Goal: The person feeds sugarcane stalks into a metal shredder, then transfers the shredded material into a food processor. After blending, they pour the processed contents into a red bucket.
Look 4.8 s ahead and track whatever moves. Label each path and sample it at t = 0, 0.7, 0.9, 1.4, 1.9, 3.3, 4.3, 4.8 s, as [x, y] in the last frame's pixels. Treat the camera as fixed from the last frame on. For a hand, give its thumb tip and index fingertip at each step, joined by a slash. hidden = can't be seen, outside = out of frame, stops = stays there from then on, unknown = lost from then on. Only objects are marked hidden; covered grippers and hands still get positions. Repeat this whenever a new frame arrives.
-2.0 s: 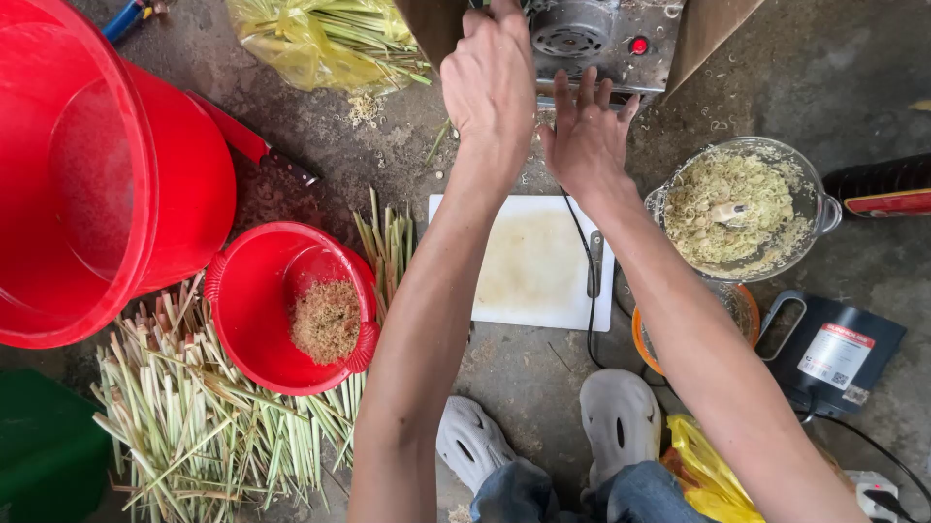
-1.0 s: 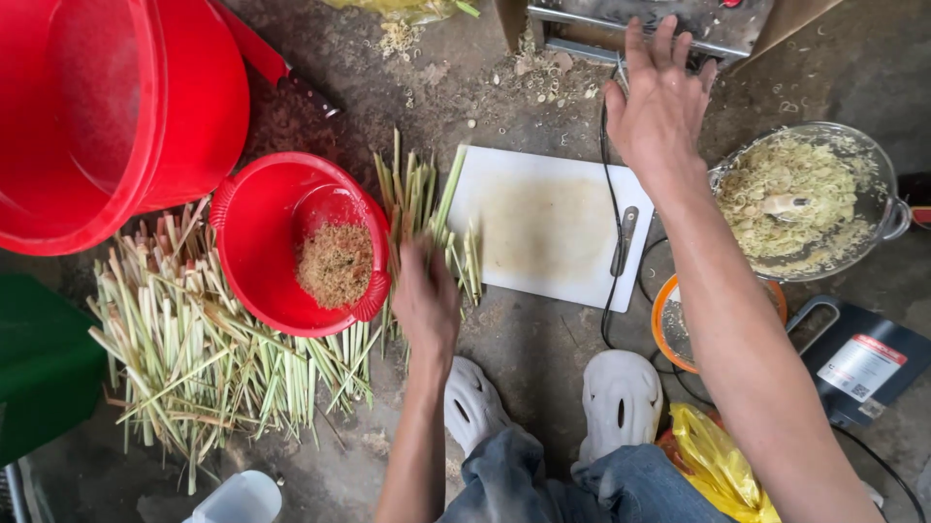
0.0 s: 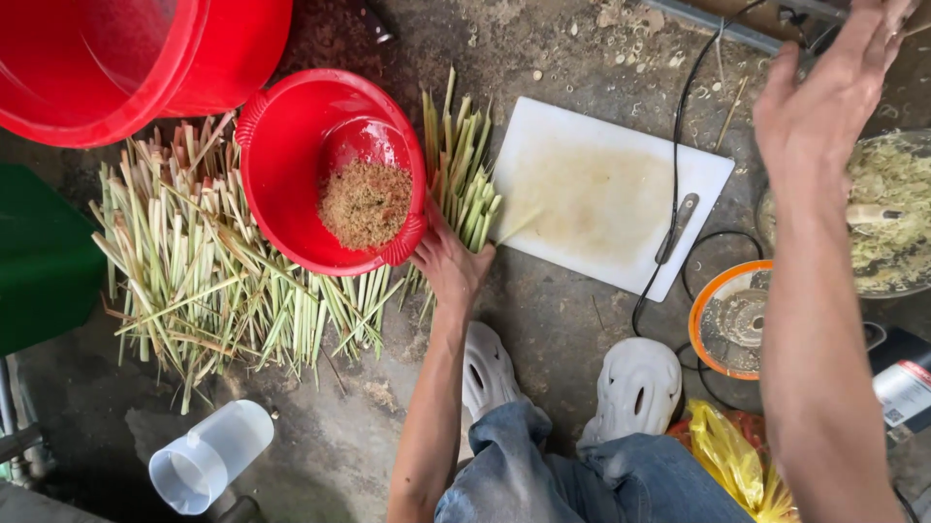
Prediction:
bunch of green stalks: [465, 196] [475, 195] [485, 195] [504, 208] [385, 347] [261, 308] stops
few loose green stalks: hidden [458, 141] [458, 141] [458, 141] [458, 141] [465, 129] [404, 379] [404, 379]
white cutting board: [602, 198] [602, 198] [602, 198] [602, 198] [602, 198] [602, 198] [600, 229] [531, 215]
black power cord: [675, 174] [675, 174] [675, 174] [675, 174] [675, 174] [675, 174] [675, 174] [695, 223]
left hand: [490, 249]/[419, 202] [488, 248]/[440, 197] [486, 248]/[453, 201] [494, 262]/[468, 206] [400, 389]/[364, 361] [488, 158]/[442, 125] [539, 340]/[531, 302] [552, 274]/[548, 230]
right hand: [801, 69]/[853, 20] [506, 262]/[502, 247] [493, 261]/[492, 230] [487, 262]/[484, 233] [385, 407]/[386, 374] [515, 230]/[512, 219] [670, 252]/[693, 241] [692, 236]/[707, 231]

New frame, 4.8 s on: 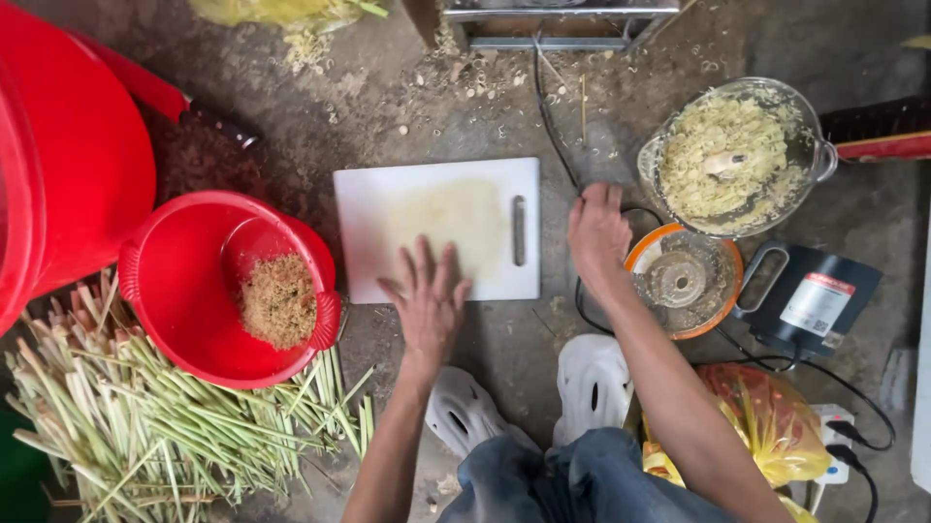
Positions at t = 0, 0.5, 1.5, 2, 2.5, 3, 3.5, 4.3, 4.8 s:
white cutting board: [439, 231] [450, 252] stops
metal shredder machine: [560, 20] [560, 20] [560, 20] [560, 20] [560, 20] [560, 20] [560, 20] [560, 20] outside
pinch of shredded stalk bits: [307, 51] [307, 51] [298, 45] [304, 52] [315, 83] [767, 173] hidden hidden hidden
left hand: [470, 279]/[449, 240] [470, 154]/[454, 135] [326, 53]/[269, 29] [316, 55]/[312, 46] [323, 85]/[331, 112] [768, 190]/[771, 182] [743, 224]/[765, 208] [657, 25]/outside outside
right hand: [577, 202]/[588, 193] [570, 181]/[559, 177] [449, 237]/[440, 235] [422, 242]/[414, 242] [452, 227]/[441, 227] [572, 218]/[558, 224] [577, 205]/[564, 209] [589, 113]/[570, 105] [603, 28]/[578, 24]

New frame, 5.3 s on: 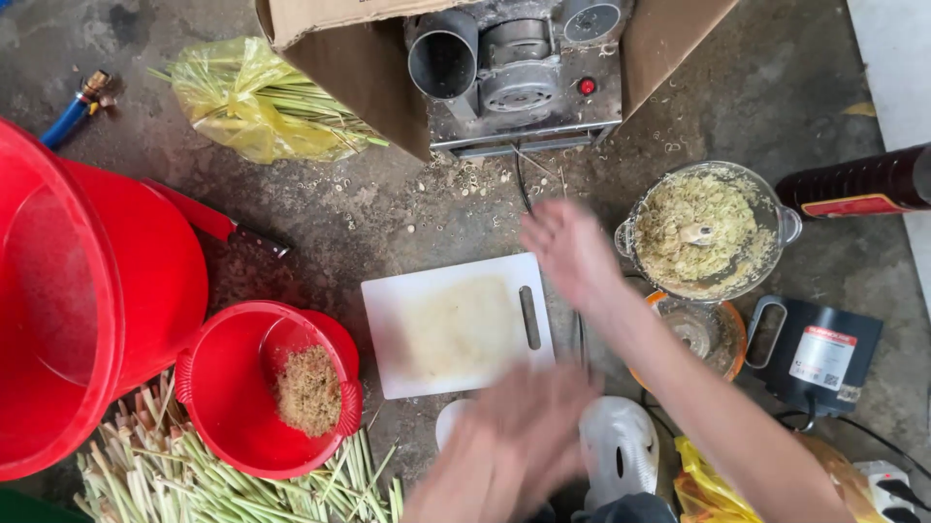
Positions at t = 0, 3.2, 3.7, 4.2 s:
metal shredder machine: [516, 73] [537, 54] [547, 58] [548, 57]
left hand: [550, 407]/[550, 349] outside unknown

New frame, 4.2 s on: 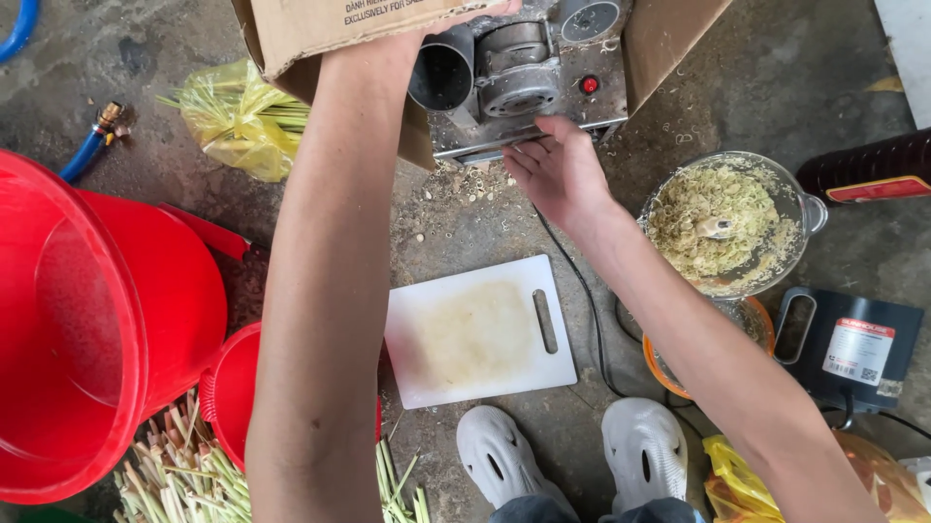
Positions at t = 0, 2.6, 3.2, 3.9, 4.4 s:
metal shredder machine: [519, 80] [533, 79] [556, 83] [571, 72] [566, 80]
left hand: outside/[459, 6] [541, 53]/outside [536, 115]/[503, 24] [558, 104]/[532, 1] [546, 139]/[512, 58]
right hand: [541, 119]/[519, 125] [561, 134]/[512, 136] [570, 140]/[512, 147] [580, 124]/[513, 127] [581, 128]/[514, 132]

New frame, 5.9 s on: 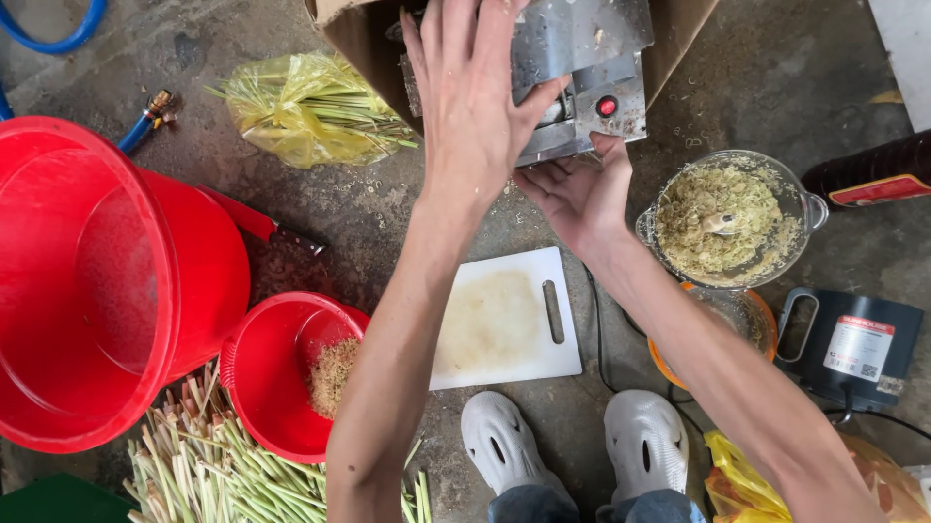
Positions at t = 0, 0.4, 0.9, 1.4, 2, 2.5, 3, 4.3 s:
left hand: [557, 84]/outside [546, 79]/outside [549, 92]/[510, 7] [563, 94]/[532, 3] [557, 95]/[520, 13] [563, 93]/[526, 8] [566, 96]/[530, 10] [573, 104]/[545, 18]

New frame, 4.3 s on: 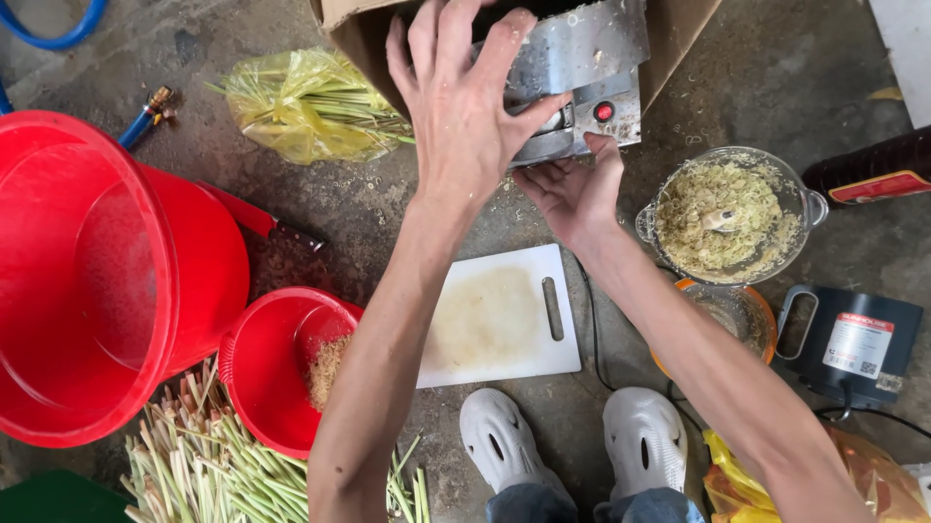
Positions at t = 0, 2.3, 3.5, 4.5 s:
metal shredder machine: [560, 76] [548, 131] [345, 182] [315, 176]
right hand: [593, 136]/[533, 147] [621, 208]/[552, 215] [415, 231]/[385, 247] [389, 223]/[364, 235]

